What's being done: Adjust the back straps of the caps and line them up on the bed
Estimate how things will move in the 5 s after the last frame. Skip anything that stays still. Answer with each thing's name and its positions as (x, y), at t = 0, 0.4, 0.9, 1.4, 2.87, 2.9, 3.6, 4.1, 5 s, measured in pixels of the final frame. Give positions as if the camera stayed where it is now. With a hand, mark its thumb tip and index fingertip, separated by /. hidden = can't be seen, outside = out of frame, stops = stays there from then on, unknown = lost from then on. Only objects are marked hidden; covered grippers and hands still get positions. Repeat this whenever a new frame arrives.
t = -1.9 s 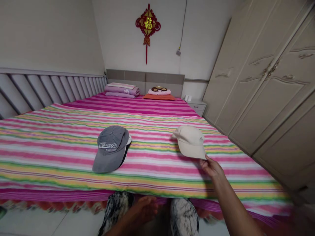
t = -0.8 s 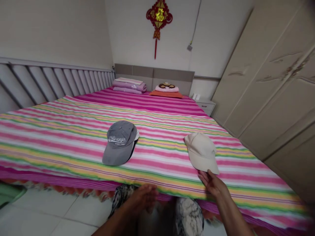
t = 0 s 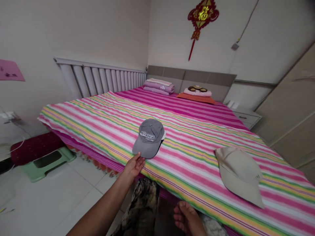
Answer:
gray cap with white lettering: (149, 138) (151, 133) (184, 187) (186, 187) (181, 224) (181, 225) (175, 234) (175, 235) (173, 233)
left hand: (140, 153)/(139, 155) (144, 145)/(143, 141) (154, 185)/(164, 186) (157, 155)/(166, 156) (176, 179)/(177, 177) (176, 179)/(178, 177) (183, 189)/(183, 185) stops
right hand: (178, 200)/(179, 206) (175, 195)/(174, 200) (211, 169)/(202, 171) (211, 184)/(209, 186) (221, 221)/(215, 219) (221, 221)/(214, 217) (197, 196)/(195, 200) (188, 197)/(183, 200) (188, 193)/(187, 191)

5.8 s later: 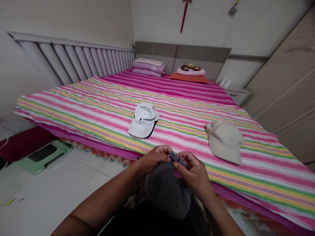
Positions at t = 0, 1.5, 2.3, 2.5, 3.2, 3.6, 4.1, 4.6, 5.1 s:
gray cap with white lettering: (167, 189) (180, 185) (172, 194) (171, 195) (169, 192) (170, 192) (171, 187) (170, 190) (170, 191)
left hand: (173, 159)/(171, 156) (179, 163)/(179, 156) (183, 168)/(183, 164) (180, 170)/(182, 166) (177, 165)/(177, 164) (179, 165)/(179, 165) (174, 160)/(176, 159) (173, 161)/(172, 156) (174, 164)/(171, 160)
right hand: (174, 162)/(176, 158) (186, 156)/(184, 156) (194, 156)/(193, 159) (192, 157)/(191, 162) (183, 164)/(185, 163) (181, 166)/(186, 164) (174, 171)/(175, 152) (174, 167)/(173, 160) (174, 167)/(174, 160)

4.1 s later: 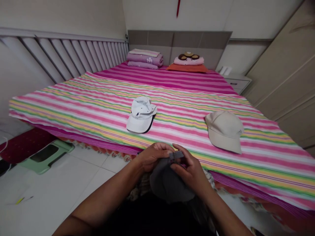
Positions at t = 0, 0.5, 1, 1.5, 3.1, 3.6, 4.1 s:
gray cap with white lettering: (170, 180) (169, 184) (169, 184) (168, 180) (180, 182) (175, 166) (168, 167)
left hand: (172, 153)/(174, 153) (171, 155)/(170, 150) (172, 158)/(169, 153) (165, 153)/(163, 152) (170, 163)/(176, 164) unknown
right hand: (172, 165)/(173, 145) (173, 161)/(171, 153) (173, 160)/(172, 153) (177, 159)/(175, 154) (190, 148)/(192, 145) (195, 141)/(182, 152) (191, 152)/(178, 156)

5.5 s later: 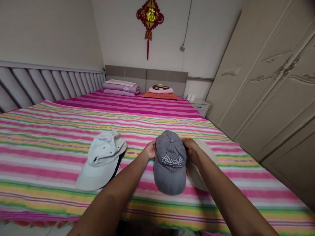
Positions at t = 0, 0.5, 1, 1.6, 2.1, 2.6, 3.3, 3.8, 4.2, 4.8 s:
gray cap with white lettering: (170, 161) (169, 163) (159, 175) stops
white baseball cap: (102, 158) (102, 158) (102, 158) (102, 158) (102, 159) (93, 160) (87, 160) (119, 167) (132, 207) outside
left hand: (160, 142)/(164, 143) (140, 159)/(141, 159) (115, 192)/(117, 188) (100, 192)/(101, 195) (92, 178)/(92, 175) (79, 184)/(82, 190) (74, 181)/(70, 185) (94, 211)/(101, 183) outside/(114, 217) (74, 212)/(92, 204)
right hand: (177, 137)/(176, 137) (184, 163)/(184, 167) (184, 185)/(177, 170) (184, 188)/(178, 172) (159, 227)/(156, 208) (159, 218)/(168, 231) outside (149, 193)/(137, 192) (158, 176)/(145, 178) (152, 232)/(146, 207)

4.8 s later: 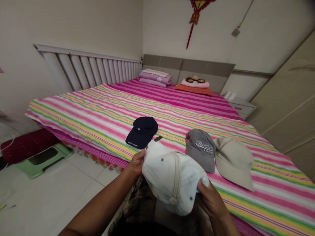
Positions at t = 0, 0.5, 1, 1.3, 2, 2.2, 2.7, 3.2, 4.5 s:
white baseball cap: (174, 178) (174, 196) (176, 208) (177, 212) (177, 214) (177, 215) (178, 214) (182, 218) (183, 222)
left hand: (147, 152)/(152, 153) (154, 163)/(160, 160) (175, 170)/(177, 167) (179, 172)/(183, 167) (177, 179)/(179, 168) (177, 181)/(180, 169) (178, 175)/(183, 168) (182, 183)/(193, 175) (185, 188)/(189, 175)
right hand: (196, 179)/(187, 167) (201, 198)/(192, 186) (221, 210)/(216, 210) (223, 205)/(219, 205) (219, 192)/(214, 192) (212, 192)/(206, 194) (205, 192)/(204, 197) (199, 185)/(198, 194) (193, 180)/(195, 190)

